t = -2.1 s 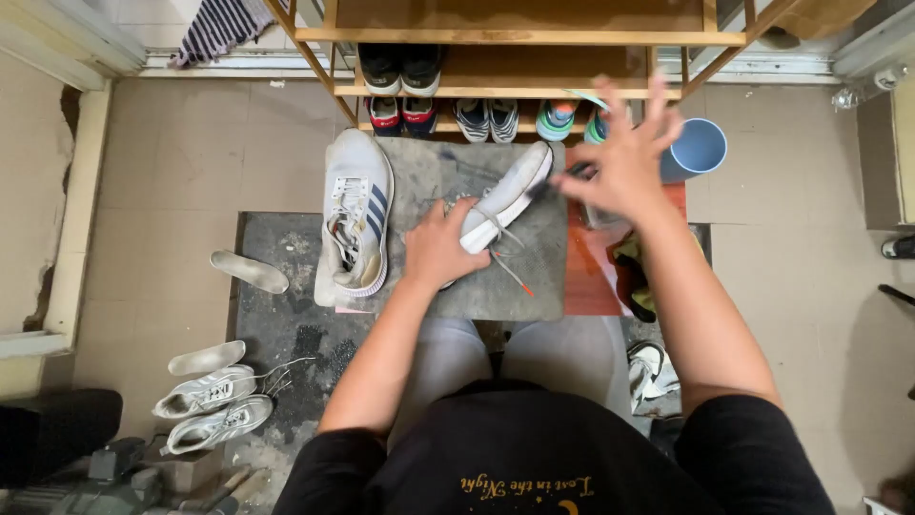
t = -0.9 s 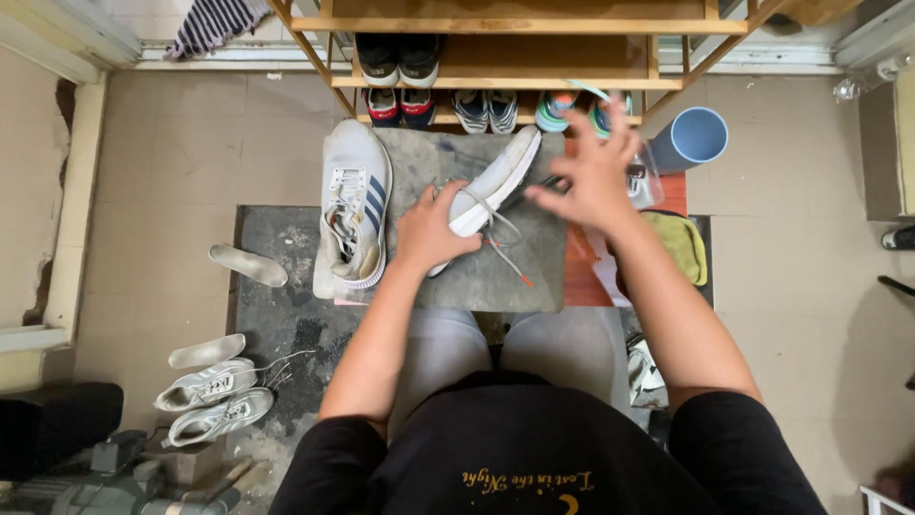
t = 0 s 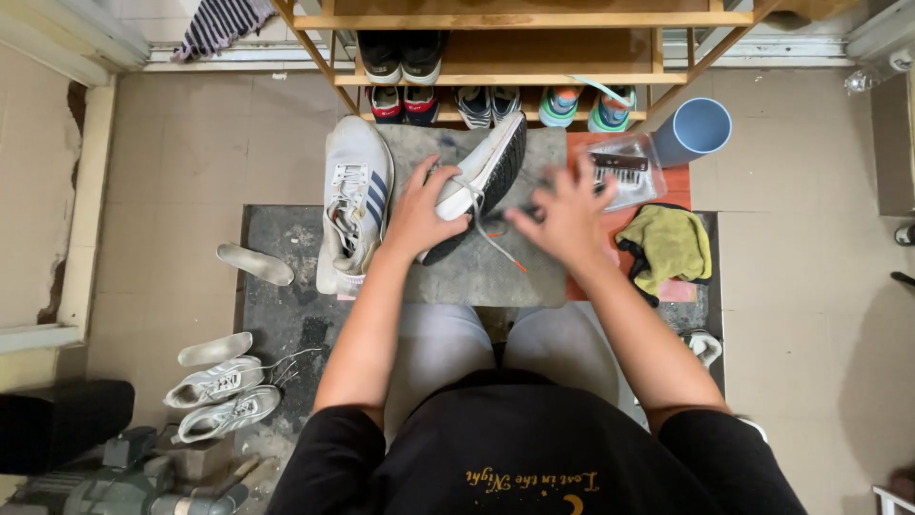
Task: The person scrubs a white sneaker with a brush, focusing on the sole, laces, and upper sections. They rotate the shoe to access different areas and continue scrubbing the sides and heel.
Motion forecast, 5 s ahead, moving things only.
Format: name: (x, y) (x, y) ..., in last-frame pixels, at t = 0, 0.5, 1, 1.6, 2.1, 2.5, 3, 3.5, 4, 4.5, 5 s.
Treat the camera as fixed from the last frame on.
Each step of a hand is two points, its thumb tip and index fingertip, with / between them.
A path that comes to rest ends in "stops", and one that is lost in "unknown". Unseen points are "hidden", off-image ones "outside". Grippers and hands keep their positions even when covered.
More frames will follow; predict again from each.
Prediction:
black long-handled brush: (526, 215) (553, 247) (636, 202) (633, 194) (627, 182) (545, 189) (539, 176) (515, 214) (542, 214) (544, 216) (490, 233)
left hand: (468, 221)/(458, 173) (430, 204)/(417, 217) (471, 218)/(437, 167) (472, 246)/(440, 186) (476, 241)/(466, 208) (470, 245)/(454, 196) stops
right hand: (512, 212)/(538, 211) (545, 247)/(572, 260) (638, 213)/(647, 206) (641, 203)/(653, 198) (639, 191)/(645, 191) (551, 202)/(544, 186) (543, 183)/(540, 172) (517, 225)/(521, 233) (544, 224)/(547, 228) (549, 228)/(553, 235) (495, 252)/(492, 248)

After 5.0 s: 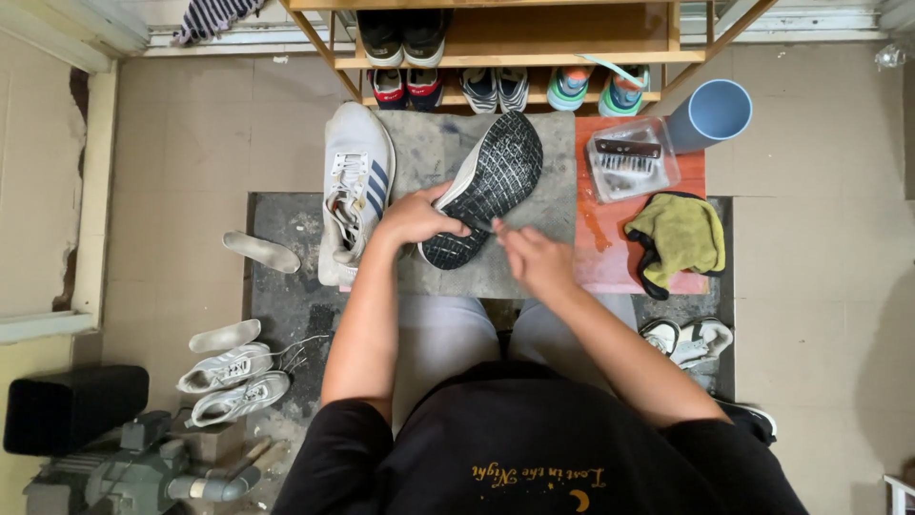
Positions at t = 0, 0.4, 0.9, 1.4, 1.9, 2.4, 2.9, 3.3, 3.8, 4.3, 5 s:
white sneaker with blue stripes: (482, 189) (482, 191) (481, 189) (487, 189) (499, 190) (503, 186) (501, 171) (497, 189) stops
black long-handled brush: (495, 225) (533, 189) (510, 195) (565, 196) (663, 181) (646, 185) (662, 179) (660, 181) (658, 189) (640, 186) (535, 208)
left hand: (473, 238)/(459, 188) (472, 240)/(456, 189) (473, 238)/(458, 188) (474, 237)/(458, 177) (473, 240)/(472, 181) (482, 237)/(478, 176) (474, 212)/(485, 176) (487, 230)/(482, 199) (495, 220)/(493, 177) (494, 224)/(491, 207) (496, 228)/(492, 206)
right hand: (500, 244)/(497, 240) (533, 204)/(529, 198) (515, 212)/(512, 206) (568, 208)/(565, 192) (660, 201)/(671, 186) (653, 202)/(656, 189) (672, 197)/(679, 187) (670, 206)/(676, 191) (670, 205)/(677, 200) (654, 196)/(657, 190) (552, 219)/(557, 211)

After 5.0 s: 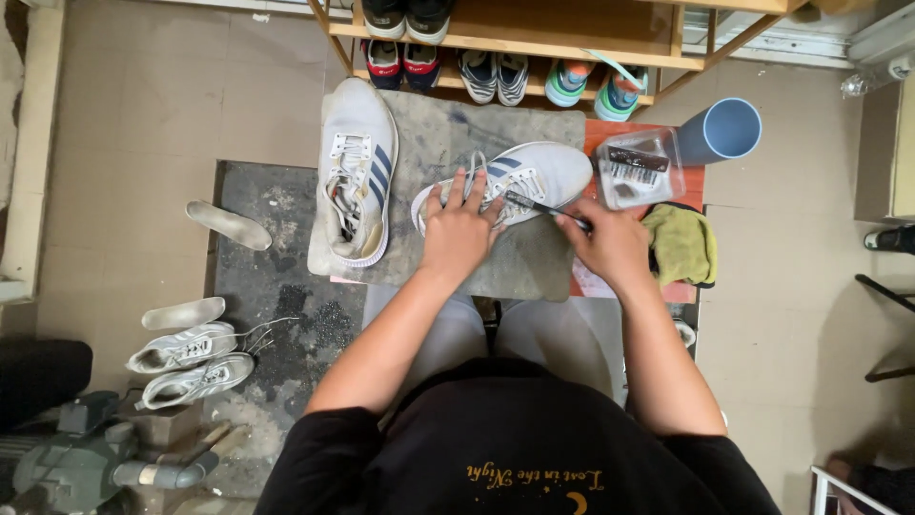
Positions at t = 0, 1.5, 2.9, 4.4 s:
white sneaker with blue stripes: (503, 187) (508, 188) (511, 205) (509, 197)
black long-handled brush: (546, 210) (577, 205) (557, 179) (535, 173)
left hand: (504, 227)/(500, 203) (492, 214)/(478, 195) (500, 215)/(488, 187) (496, 201)/(446, 140)
right hand: (564, 222)/(568, 215) (589, 213)/(590, 215) (541, 200)/(560, 212) (520, 202)/(528, 201)

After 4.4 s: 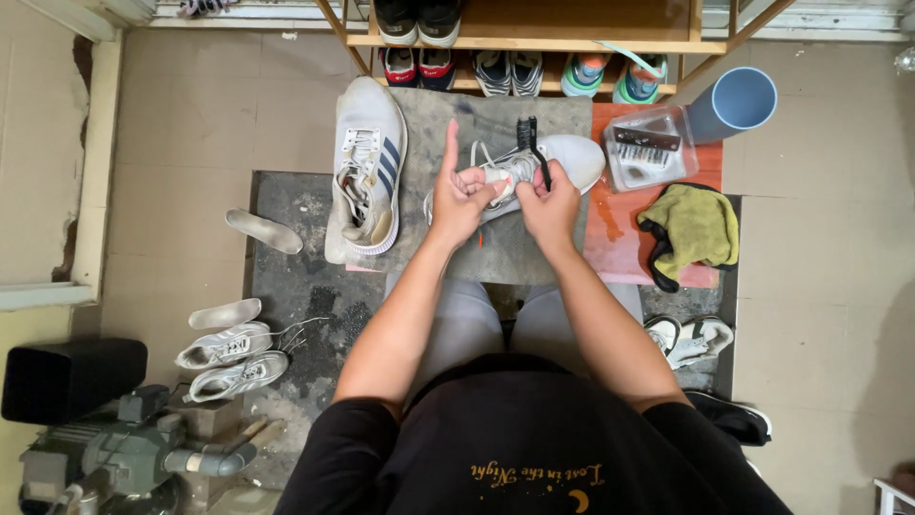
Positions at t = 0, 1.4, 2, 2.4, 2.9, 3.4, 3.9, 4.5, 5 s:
white sneaker with blue stripes: (513, 182) (514, 189) (513, 185) (514, 185) (517, 184) (520, 185) (522, 194) (520, 215) (520, 212)
black long-handled brush: (539, 157) (531, 159) (528, 153) (569, 113) (667, 158) (656, 171) (591, 148) (526, 161) (527, 160)
left hand: (500, 186)/(449, 128) (503, 199)/(453, 125) (510, 206)/(448, 126) (507, 196)/(453, 125) (521, 192)/(498, 194) (509, 193)/(502, 174) (496, 203)/(489, 178) (501, 214)/(497, 194) (501, 211)/(504, 183)
right hand: (525, 187)/(533, 186) (512, 167)/(543, 157) (499, 157)/(532, 151) (550, 105)/(586, 111) (680, 169)/(702, 171) (663, 172)/(665, 172) (601, 149)/(606, 142) (509, 166)/(542, 158) (508, 170)/(539, 157)

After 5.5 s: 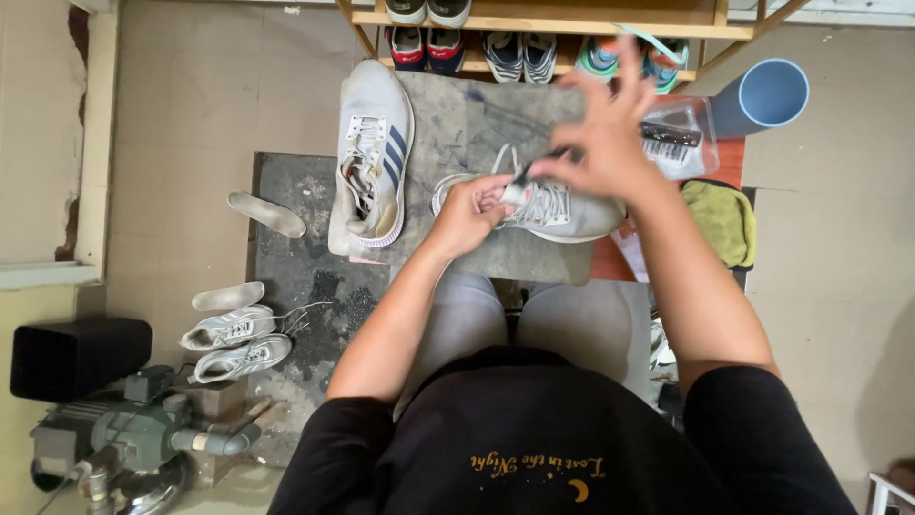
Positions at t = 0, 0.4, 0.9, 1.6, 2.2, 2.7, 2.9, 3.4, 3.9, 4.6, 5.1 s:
black long-handled brush: (550, 157) (558, 153) (558, 150) (564, 176) (569, 167) (568, 168) (566, 169) (555, 188) stops
left hand: (512, 210)/(518, 177) (512, 209)/(520, 178) (511, 208)/(520, 176) (508, 208)/(521, 172) (508, 204)/(518, 170) (506, 204)/(518, 172) (507, 203)/(515, 166) (510, 187)/(521, 166) (510, 188)/(508, 140) (507, 178)/(495, 125) (510, 177)/(480, 114)
right hand: (528, 166)/(558, 153) (537, 161)/(563, 153) (539, 153)/(571, 150) (537, 180)/(561, 177) (553, 167)/(573, 169) (552, 173)/(573, 171) (549, 173)/(573, 172) (531, 196)/(566, 183) (526, 207)/(566, 199) (522, 197)/(557, 194) (524, 207)/(560, 195)

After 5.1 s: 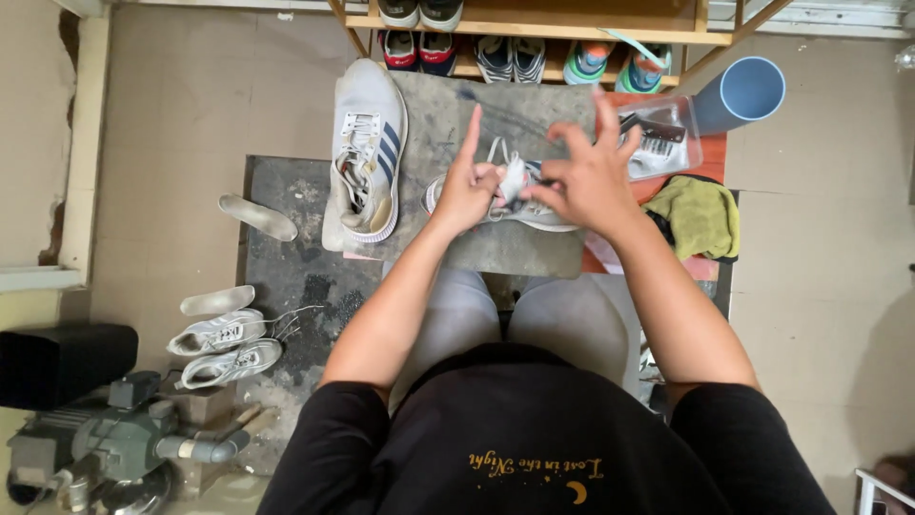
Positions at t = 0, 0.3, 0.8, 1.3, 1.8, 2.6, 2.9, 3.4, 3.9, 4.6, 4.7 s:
white sneaker with blue stripes: (518, 197) (517, 195) (518, 192) (514, 163) (504, 153) (522, 136) (533, 142) (525, 155) (526, 158) (522, 134) (527, 133)
black long-handled brush: (546, 179) (545, 178) (600, 160) (572, 177) (542, 172) (519, 171) (601, 134) (606, 142) (616, 148) (660, 162) (658, 162)
left hand: (502, 170)/(473, 108) (502, 170)/(476, 110) (534, 184)/(505, 188) (479, 166)/(476, 167) (463, 168)/(464, 171) (449, 171)/(449, 173) (487, 187)/(448, 151) (530, 210)/(478, 189) (506, 191)/(494, 172) (490, 160)/(478, 150) (492, 160)/(483, 152)
right hand: (517, 197)/(551, 186) (522, 189)/(553, 184) (595, 160)/(606, 173) (571, 189)/(573, 174) (542, 178)/(542, 173) (522, 183)/(524, 178) (606, 135)/(636, 111) (572, 148)/(601, 116) (580, 156)/(619, 112) (653, 173)/(672, 151) (651, 172)/(670, 150)

